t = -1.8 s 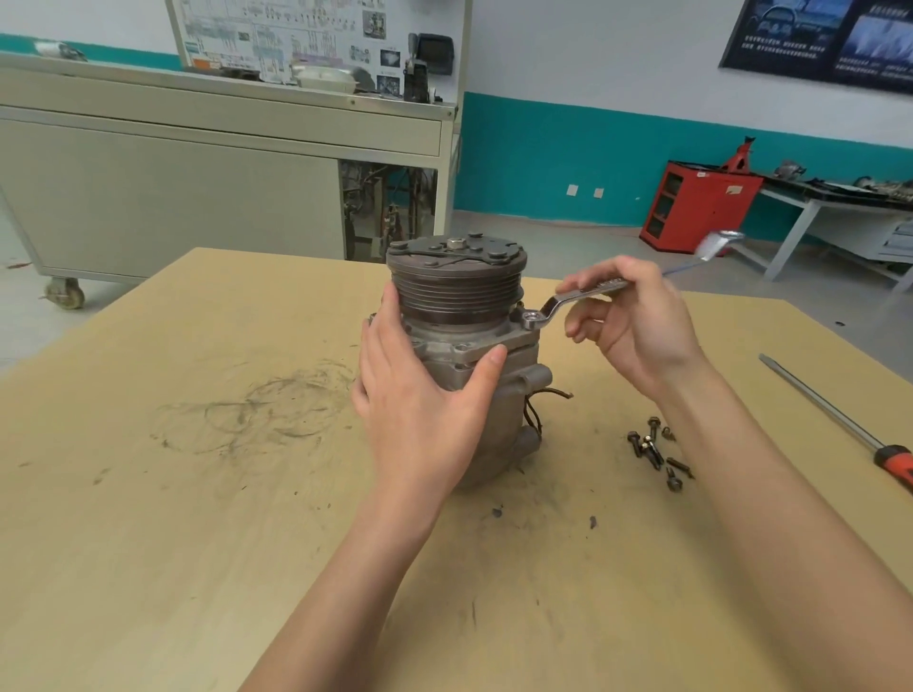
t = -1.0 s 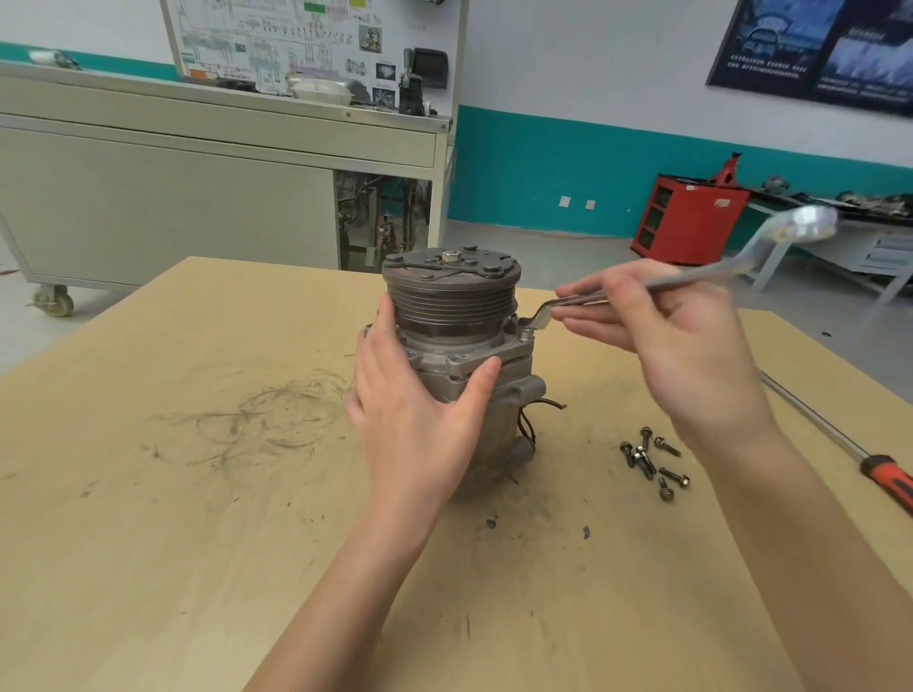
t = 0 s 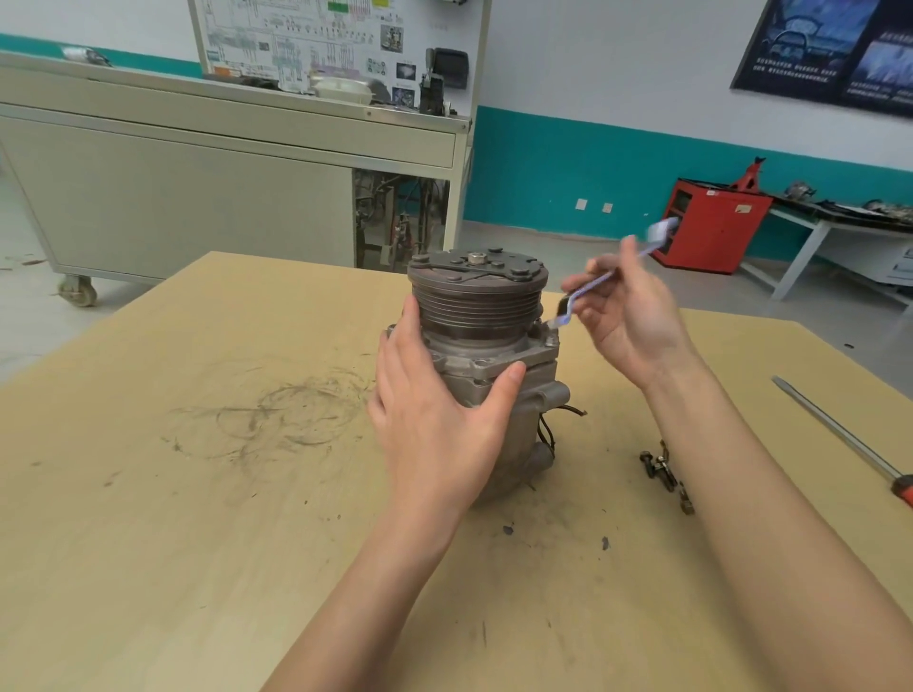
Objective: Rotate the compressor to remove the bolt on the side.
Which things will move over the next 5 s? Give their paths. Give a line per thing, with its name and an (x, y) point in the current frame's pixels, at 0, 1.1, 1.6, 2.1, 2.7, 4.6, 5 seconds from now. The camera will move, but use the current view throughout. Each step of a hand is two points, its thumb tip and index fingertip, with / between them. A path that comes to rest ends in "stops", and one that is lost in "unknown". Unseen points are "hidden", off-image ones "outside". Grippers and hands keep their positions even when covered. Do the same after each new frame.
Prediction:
silver offset ring wrench: (613, 273) (681, 355) (581, 294) (543, 272) (657, 333) hidden hidden
right hand: (620, 241)/(587, 269) (639, 306)/(592, 323) (590, 259)/(562, 285) (513, 292)/(550, 303) (645, 306)/(613, 323) unknown

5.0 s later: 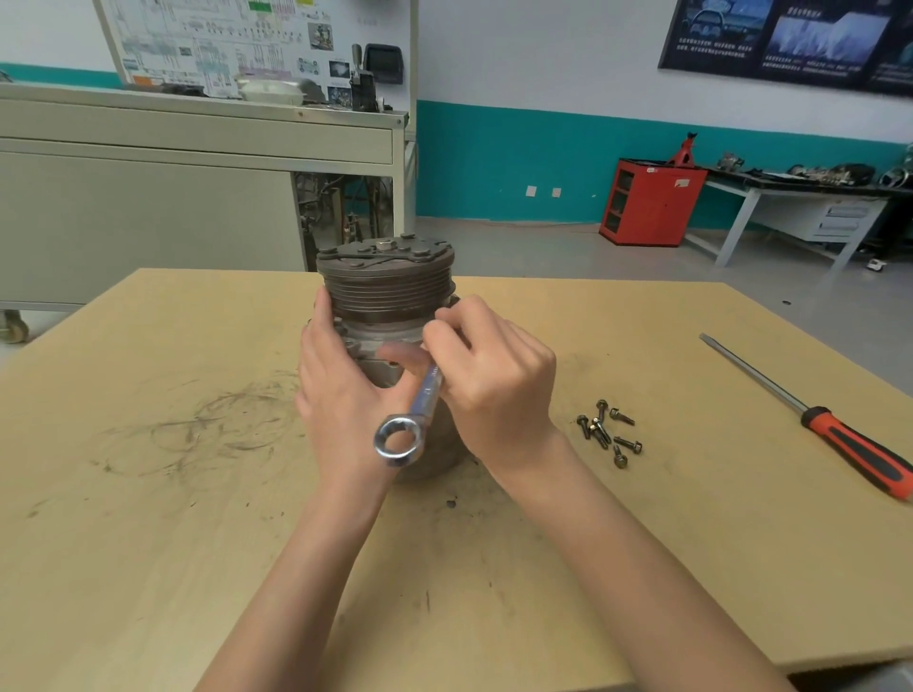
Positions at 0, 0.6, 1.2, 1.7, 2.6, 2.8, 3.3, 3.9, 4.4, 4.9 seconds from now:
silver offset ring wrench: hidden (509, 342) (490, 269) (551, 261) (567, 344) (579, 315) (492, 263) (549, 241) (527, 316) (493, 276)

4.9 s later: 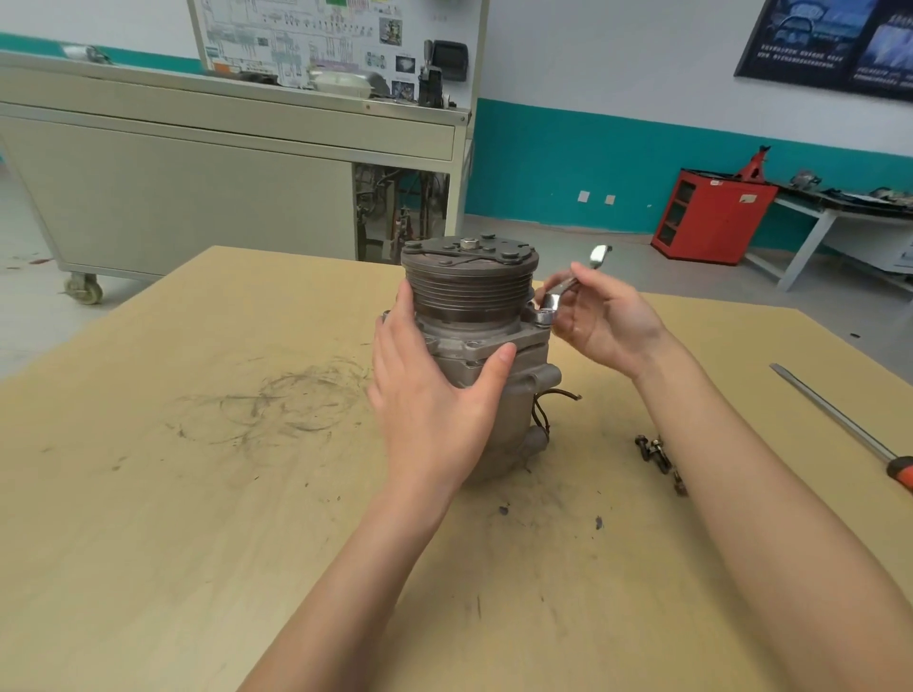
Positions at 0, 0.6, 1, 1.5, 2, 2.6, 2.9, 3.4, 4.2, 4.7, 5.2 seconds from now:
silver offset ring wrench: (569, 282) (666, 329) (583, 284) (688, 278) (667, 349) (687, 326) (598, 288) (683, 236) (675, 294) (661, 248) (689, 326)
right hand: (563, 263)/(547, 282) (601, 297)/(578, 296) (578, 272)/(573, 274) (632, 254)/(605, 267) (604, 315)/(579, 313) (629, 302)/(598, 306) (593, 275)/(578, 278) (636, 218)/(615, 244) (629, 276)/(617, 289) (649, 219)/(615, 245) (616, 300)/(596, 296)

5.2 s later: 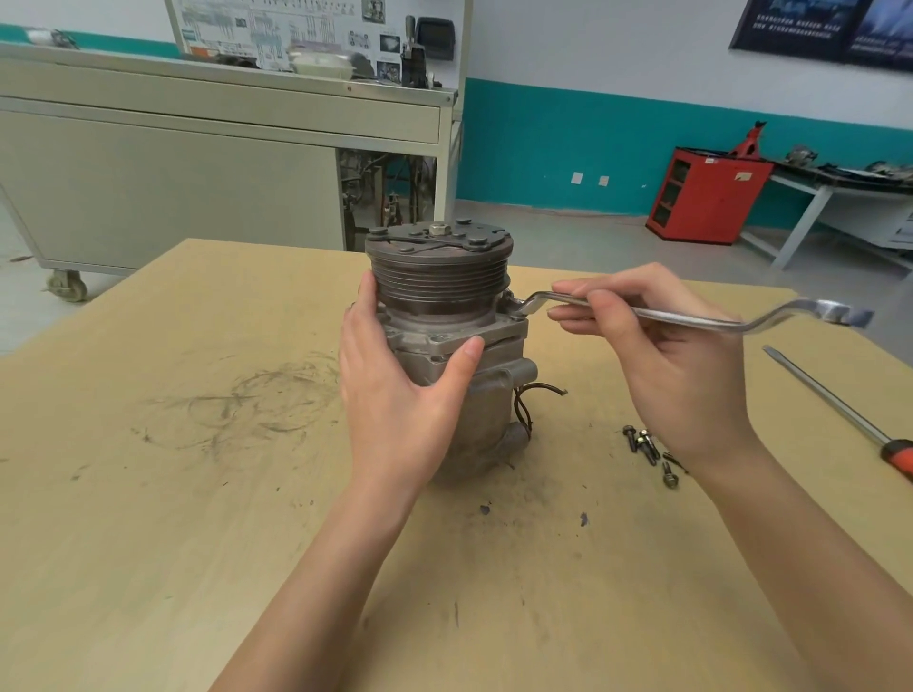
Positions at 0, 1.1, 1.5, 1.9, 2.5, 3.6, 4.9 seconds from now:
silver offset ring wrench: (668, 317) (653, 221) (666, 316) (668, 322) (553, 262) (670, 315) (641, 335)
right hand: (590, 290)/(569, 286) (639, 200)/(602, 221) (589, 293)/(569, 277) (592, 302)/(572, 286) (548, 244)/(539, 245) (594, 293)/(575, 297) (570, 320)/(561, 302)

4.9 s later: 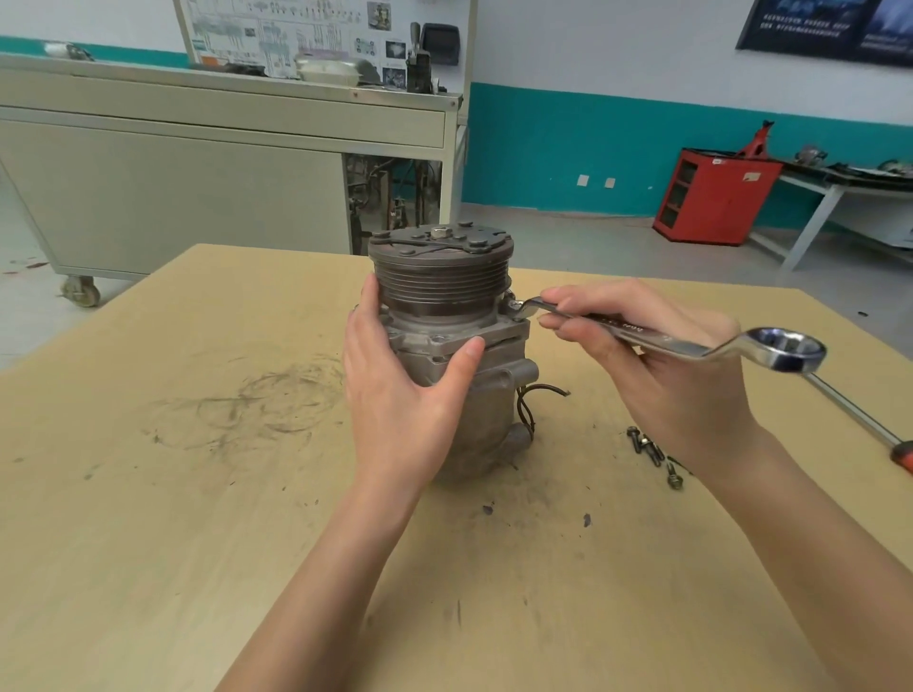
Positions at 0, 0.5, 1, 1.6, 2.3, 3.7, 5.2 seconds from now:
silver offset ring wrench: (639, 335) (550, 263) (611, 215) (636, 337) (531, 260) (668, 314) (576, 269)
right hand: (568, 320)/(559, 303) (545, 250)/(533, 264) (612, 183)/(590, 210) (574, 300)/(557, 306) (526, 229)/(513, 249) (611, 269)/(591, 289) (571, 245)/(559, 265)

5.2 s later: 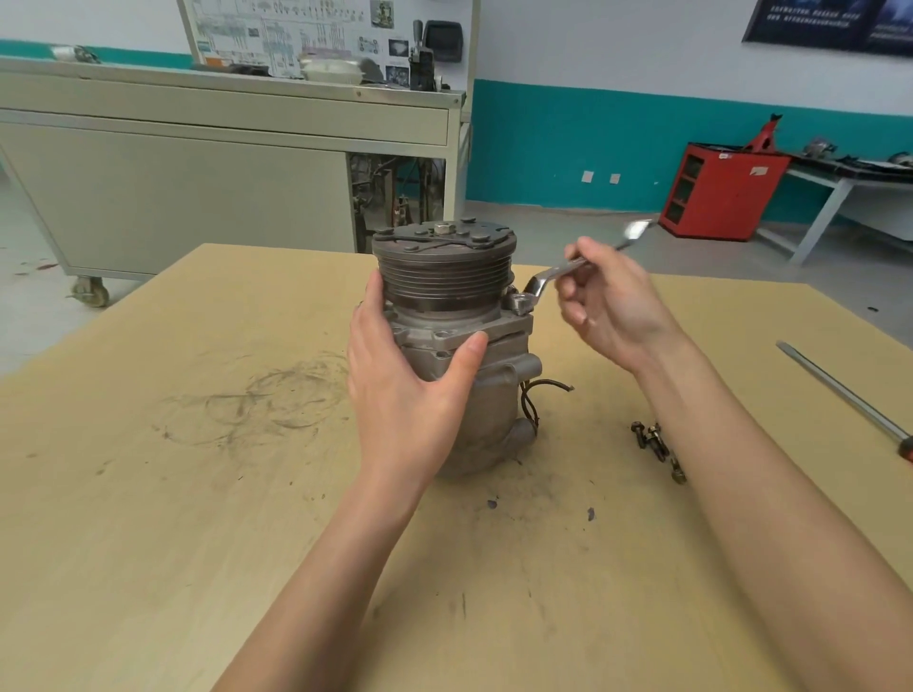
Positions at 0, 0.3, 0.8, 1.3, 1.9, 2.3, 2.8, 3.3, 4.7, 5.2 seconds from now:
silver offset ring wrench: (579, 264) (555, 256) (649, 298) (549, 256) (670, 241) (645, 323) (547, 253) (661, 216) (658, 247) (640, 269)
right hand: (574, 240)/(562, 260) (565, 216)/(546, 242) (599, 264)/(556, 276) (543, 229)/(539, 243) (642, 208)/(596, 243) (590, 290)/(564, 287) (541, 229)/(522, 255) (639, 183)/(595, 220) (614, 210)/(582, 239) (617, 250)/(595, 268)

